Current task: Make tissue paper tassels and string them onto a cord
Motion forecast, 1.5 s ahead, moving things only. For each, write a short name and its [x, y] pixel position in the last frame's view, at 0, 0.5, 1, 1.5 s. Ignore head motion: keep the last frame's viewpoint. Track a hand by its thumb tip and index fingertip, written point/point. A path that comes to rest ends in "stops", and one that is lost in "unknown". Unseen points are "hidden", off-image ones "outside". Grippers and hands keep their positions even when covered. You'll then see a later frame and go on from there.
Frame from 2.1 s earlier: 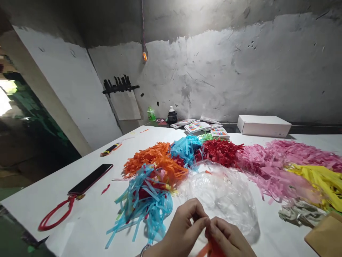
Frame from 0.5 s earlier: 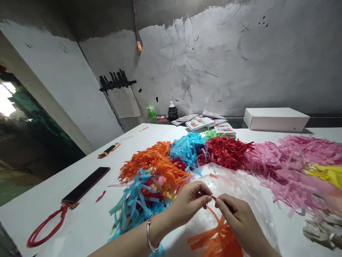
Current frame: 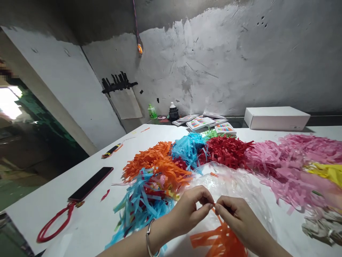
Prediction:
orange tissue tassel: [221, 239] [220, 242] [221, 245] [217, 246]
right hand: [213, 204]/[221, 220] [213, 209]/[216, 222] [211, 209]/[213, 221] [212, 211]/[216, 223]

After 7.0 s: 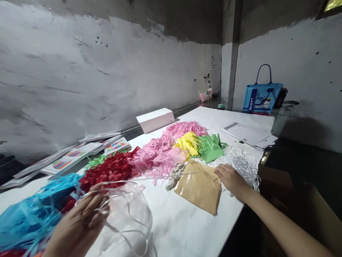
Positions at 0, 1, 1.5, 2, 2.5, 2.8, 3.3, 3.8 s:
single white cord: hidden [120, 224] [160, 221] [163, 219] [130, 223] [140, 224] [166, 216] [168, 218]
bundle of white cords: [243, 166] [228, 177] [222, 182] [219, 185] [223, 185] [219, 182] [212, 182] [211, 183]
right hand: [211, 174]/[212, 178] [199, 175]/[195, 170] [199, 186]/[193, 186] [204, 185]/[200, 188] [213, 171]/[208, 172] [196, 187]/[194, 191] [199, 190]/[197, 194] [203, 187]/[198, 188]

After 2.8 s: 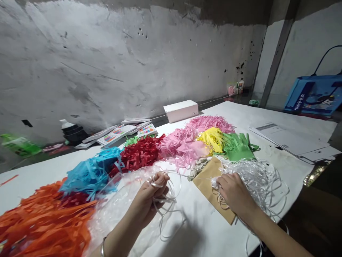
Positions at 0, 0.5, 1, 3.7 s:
single white cord: [168, 203] [190, 204] [192, 206] [177, 214]
bundle of white cords: [250, 187] [244, 185] [242, 185] [252, 160]
left hand: [167, 176]/[166, 182] [216, 181]/[209, 187] [222, 183]/[214, 187] [197, 195]/[188, 201]
right hand: [220, 184]/[217, 188] [225, 189]/[222, 192] [229, 186]/[224, 186] [223, 176]/[220, 169]

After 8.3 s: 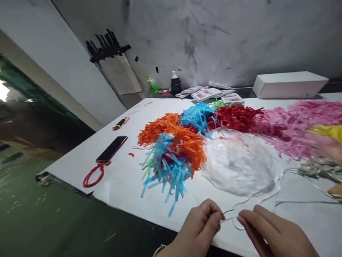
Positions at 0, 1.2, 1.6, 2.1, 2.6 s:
single white cord: [270, 194] [298, 198] [300, 196] [296, 201] [295, 204]
threading needle: [228, 211] outside [282, 251] [339, 237] outside
left hand: [222, 213]/[222, 223] outside [284, 250]/[272, 255] [226, 192]/[225, 195] [220, 177]/[217, 162]
right hand: [250, 227]/[245, 225] [274, 240]/[270, 247] [296, 252]/[289, 248] outside outside

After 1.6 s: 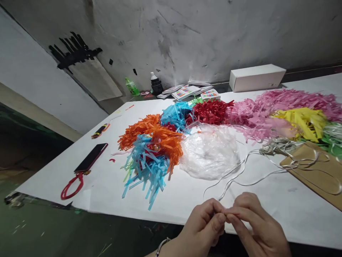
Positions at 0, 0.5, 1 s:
single white cord: [243, 171] [241, 176] [241, 179]
threading needle: [227, 216] [264, 196] [295, 185]
left hand: [225, 215]/[223, 222] [190, 179]/[192, 183] [184, 168]/[185, 155]
right hand: [236, 215]/[231, 213] [278, 196]/[276, 200] [311, 185]/[308, 186]

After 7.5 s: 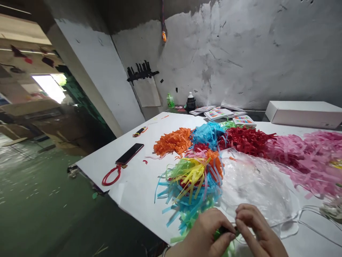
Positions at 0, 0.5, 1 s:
green tissue tassel: [206, 232] [209, 233] [213, 234]
yellow tissue tassel: [193, 172] [193, 167] [205, 175]
left hand: [234, 238]/[236, 238] [209, 162]/[210, 163] [224, 178]/[223, 181]

